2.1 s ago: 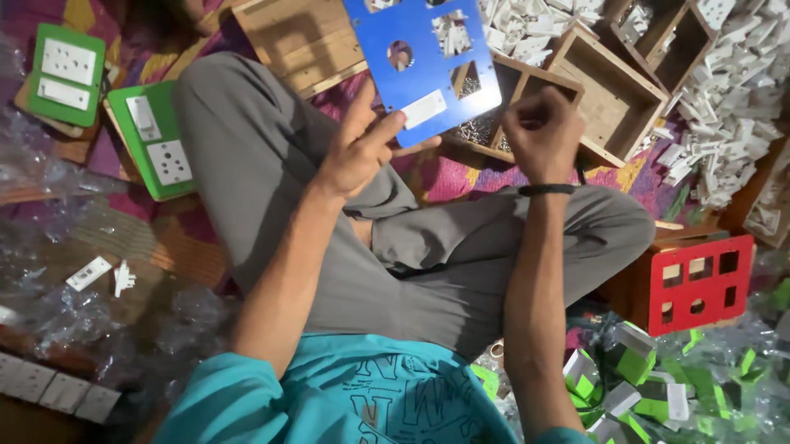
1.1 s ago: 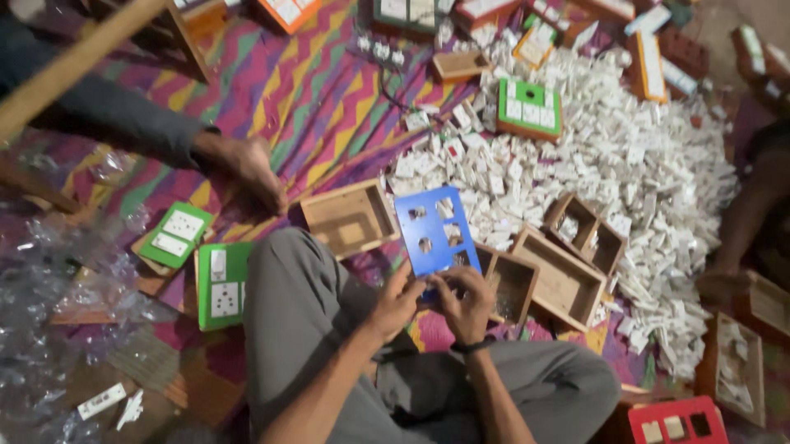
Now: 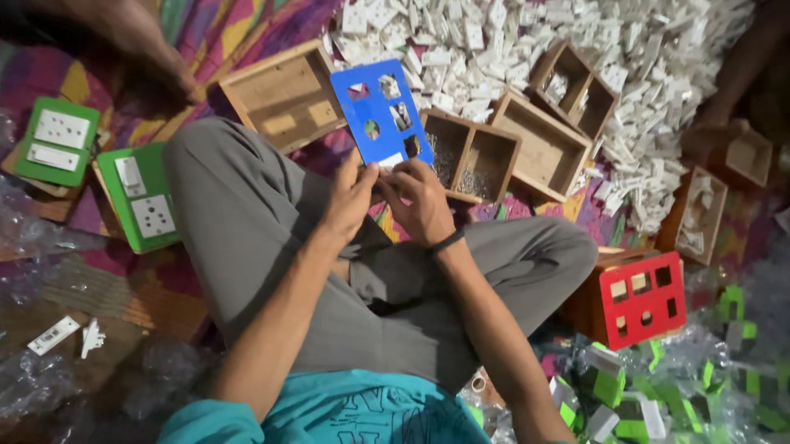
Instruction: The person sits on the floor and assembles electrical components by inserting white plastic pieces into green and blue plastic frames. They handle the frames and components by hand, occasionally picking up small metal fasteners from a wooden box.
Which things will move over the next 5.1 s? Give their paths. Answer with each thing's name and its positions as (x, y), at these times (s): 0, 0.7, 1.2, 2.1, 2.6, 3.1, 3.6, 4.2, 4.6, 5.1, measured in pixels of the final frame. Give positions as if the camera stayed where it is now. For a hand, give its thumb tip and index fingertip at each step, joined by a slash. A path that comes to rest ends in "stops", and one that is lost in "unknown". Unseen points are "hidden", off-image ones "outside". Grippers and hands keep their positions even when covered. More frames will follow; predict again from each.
blue plastic switchboard frame: (381, 117) (378, 83) (358, 134) (337, 140) (330, 146) (416, 121) (389, 174) (353, 144) (362, 143) (402, 160)
white rocker switch: (390, 162) (372, 145) (372, 175) (364, 181) (360, 186) (377, 165) (368, 218) (362, 202) (362, 205) (394, 209)
white rocker switch: hidden hidden hidden hidden hidden hidden hidden hidden (433, 91) (473, 140)
left hand: (377, 164)/(380, 144) (357, 144)/(350, 110) (364, 162)/(386, 143) (346, 159)/(382, 142) (348, 162)/(388, 143) (368, 156)/(369, 130) (343, 135)/(353, 129) (289, 127)/(301, 116) (300, 121)/(312, 108) (356, 138)/(375, 130)
right hand: (386, 184)/(389, 176) (481, 168)/(487, 166) (403, 179)/(415, 163) (382, 190)/(386, 176) (381, 195)/(385, 181) (465, 164)/(446, 153) (471, 123)/(460, 134) (416, 104)/(417, 99) (421, 99)/(433, 75) (462, 140)/(479, 126)

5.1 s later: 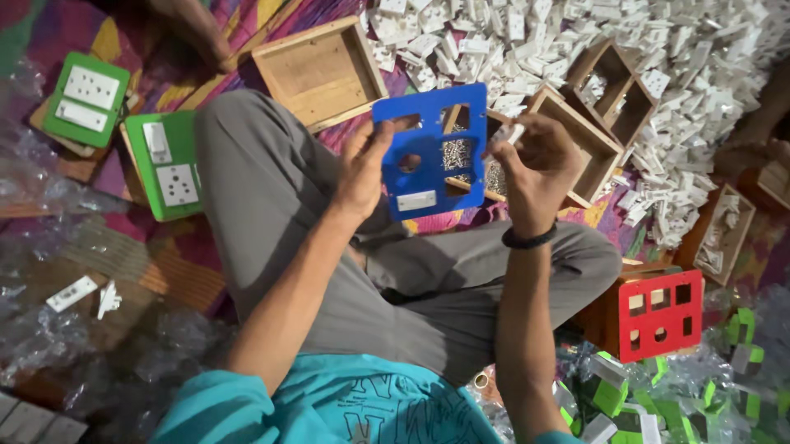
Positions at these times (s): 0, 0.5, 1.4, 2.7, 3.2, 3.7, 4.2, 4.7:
blue plastic switchboard frame: (431, 150) (447, 169) (396, 141) (440, 170) (432, 166) (430, 167) (424, 168) (358, 201)
white rocker switch: (417, 200) (430, 216) (399, 186) (424, 215) (410, 217) (406, 208) (394, 205) (376, 223)
white rocker switch: (507, 137) (429, 142) (364, 109) (430, 140) (421, 137) (417, 130) (399, 127) (378, 151)
left hand: (386, 123)/(406, 117) (422, 151)/(425, 139) (351, 117)/(361, 109) (412, 146)/(421, 141) (401, 144)/(410, 136) (400, 137)/(410, 136) (379, 122)/(391, 114) (359, 138)/(400, 122)
right hand: (496, 135)/(516, 122) (456, 131)/(466, 137) (449, 152)/(451, 152) (429, 151)/(433, 139) (408, 161)/(407, 143) (510, 155)/(518, 150) (495, 173)/(504, 174) (461, 152)/(476, 144)

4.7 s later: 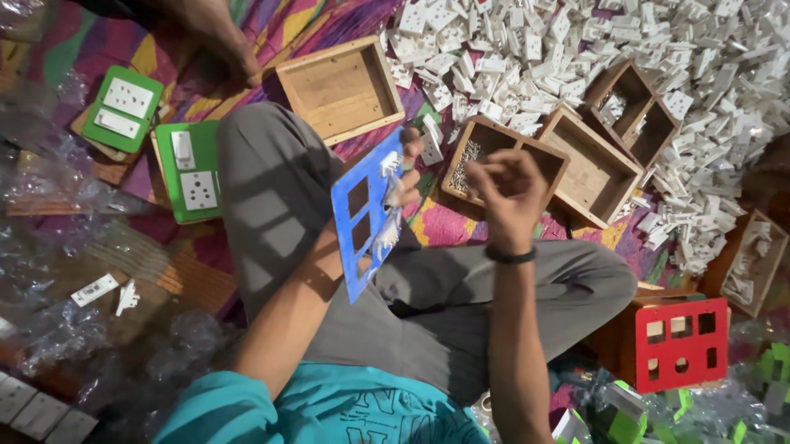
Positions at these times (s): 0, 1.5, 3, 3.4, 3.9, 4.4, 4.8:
blue plastic switchboard frame: (369, 212) (379, 216) (439, 97) (484, 144) (456, 117) (448, 105) (446, 100)
white rocker switch: (386, 234) (388, 244) (480, 71) (526, 133) (499, 95) (496, 78) (492, 73)
white rocker switch: (391, 164) (403, 173) (406, 82) (457, 123) (419, 99) (402, 86) (400, 85)
white power socket: hidden hidden (445, 172) (467, 175) (422, 146) (413, 139) (411, 137)
left hand: (373, 151)/(413, 137) (386, 172)/(422, 163) (398, 132)/(412, 122) (445, 178)/(455, 168) (423, 148)/(429, 133) (405, 132)/(411, 115) (403, 133)/(404, 109)
right hand: (474, 168)/(490, 161) (408, 184)/(419, 173) (461, 172)/(452, 155) (476, 157)/(480, 153) (509, 154)/(515, 151) (485, 168)/(491, 162) (514, 153)/(515, 148)

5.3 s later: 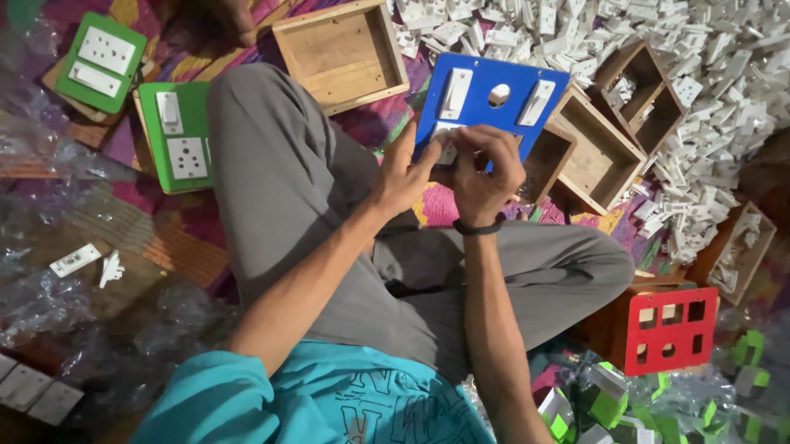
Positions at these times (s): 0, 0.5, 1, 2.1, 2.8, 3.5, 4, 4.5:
blue plastic switchboard frame: (490, 117) (464, 106) (450, 92) (438, 117) (455, 126) (479, 127) (407, 79) (384, 83)
white rocker switch: (537, 102) (509, 89) (494, 71) (472, 87) (496, 110) (523, 116) hidden hidden
white rocker switch: (456, 94) (432, 84) (416, 77) (387, 73) (407, 76) (427, 97) hidden hidden
white power socket: (444, 142) (431, 128) (422, 122) (390, 132) (400, 136) (427, 146) (394, 129) (389, 130)
left hand: (438, 142)/(437, 117) (423, 130)/(425, 114) (418, 121)/(411, 93) (388, 112)/(398, 88) (401, 113)/(419, 75) (425, 131)/(419, 115) (372, 102)/(386, 104) (367, 101)/(392, 116)
right hand: (464, 135)/(468, 131) (437, 149)/(437, 129) (433, 154)/(429, 118) (502, 161)/(509, 157) (512, 155)/(519, 155) (554, 141)/(544, 132) (510, 155)/(513, 151) (469, 140)/(473, 130)

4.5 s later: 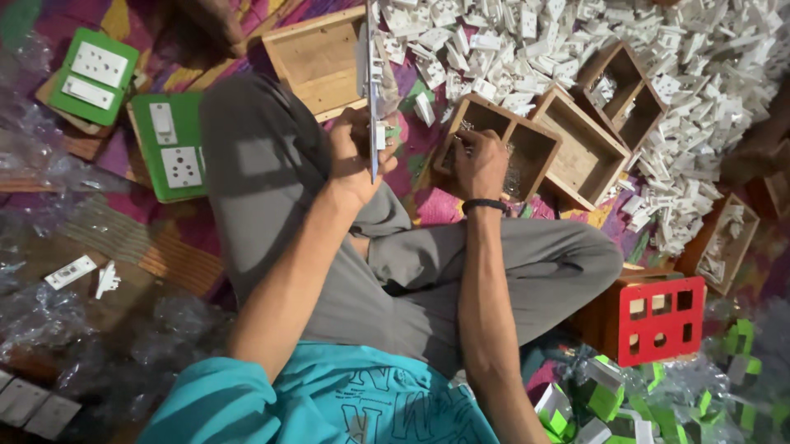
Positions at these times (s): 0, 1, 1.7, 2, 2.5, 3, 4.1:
blue plastic switchboard frame: (373, 89) (356, 100) (389, 138) (390, 138) (382, 133) (379, 128) (371, 50)
white rocker switch: hidden (348, 69) (395, 115) (397, 116) (385, 110) (377, 104) (426, 63)
white power socket: (379, 134) (377, 138) (401, 163) (401, 163) (397, 157) (395, 155) (317, 69)
left hand: (356, 107)/(381, 121) (353, 100)/(400, 107) (391, 132)/(413, 148) (390, 130)/(414, 146) (383, 127)/(412, 130) (371, 127)/(392, 136) (337, 88)/(349, 75)
right hand: (458, 142)/(462, 132) (466, 130)/(467, 130) (422, 151)/(416, 151) (422, 152)/(418, 149) (409, 160)/(413, 150) (404, 160)/(415, 146) (493, 52)/(488, 31)

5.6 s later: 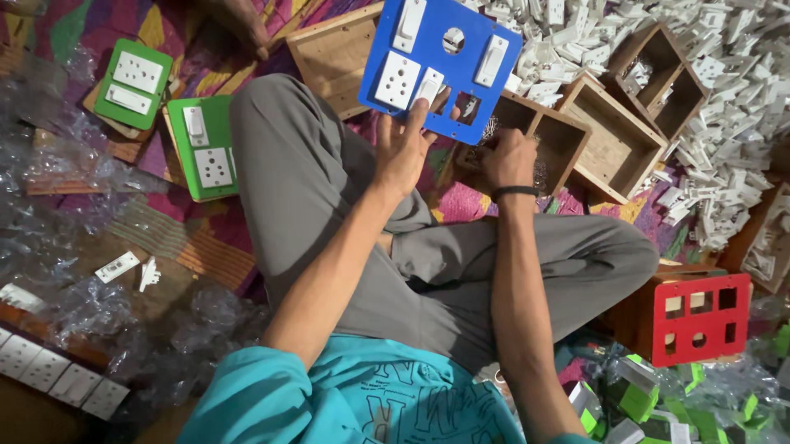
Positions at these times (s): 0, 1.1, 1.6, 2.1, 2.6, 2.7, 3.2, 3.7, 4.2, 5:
blue plastic switchboard frame: (441, 65) (456, 96) (445, 113) (428, 108) (424, 120) (425, 124) (428, 125) (444, 148) (434, 160) (421, 142)
white rocker switch: (491, 60) hidden hidden hidden (458, 163) (459, 168) (461, 166) (453, 197) (401, 208) (394, 182)
white rocker switch: (409, 23) (464, 61) (465, 78) (442, 76) (417, 74) (421, 76) hidden hidden hidden hidden
white power socket: (397, 80) (419, 98) (422, 108) (390, 80) (386, 86) (390, 86) (390, 90) (419, 104) hidden hidden
white rocker switch: (427, 89) (433, 123) (430, 133) (405, 113) (397, 120) (399, 121) (399, 123) (419, 133) (442, 162) (429, 154)
left hand: (424, 105)/(425, 84) (439, 134)/(439, 124) (439, 144)/(432, 132) (410, 123)/(413, 111) (407, 117)/(400, 112) (411, 118)/(403, 113) (415, 117)/(404, 112) (424, 128)/(427, 136) (428, 140)/(446, 171) (412, 130)/(424, 155)
right hand: (488, 145)/(492, 139) (464, 119)/(471, 121) (453, 125)/(474, 127) (482, 153)/(490, 133) (516, 164)/(535, 166) (517, 164)/(531, 168) (522, 165)/(534, 168) (516, 136)/(520, 129) (459, 159)/(465, 152) (453, 158)/(455, 143)

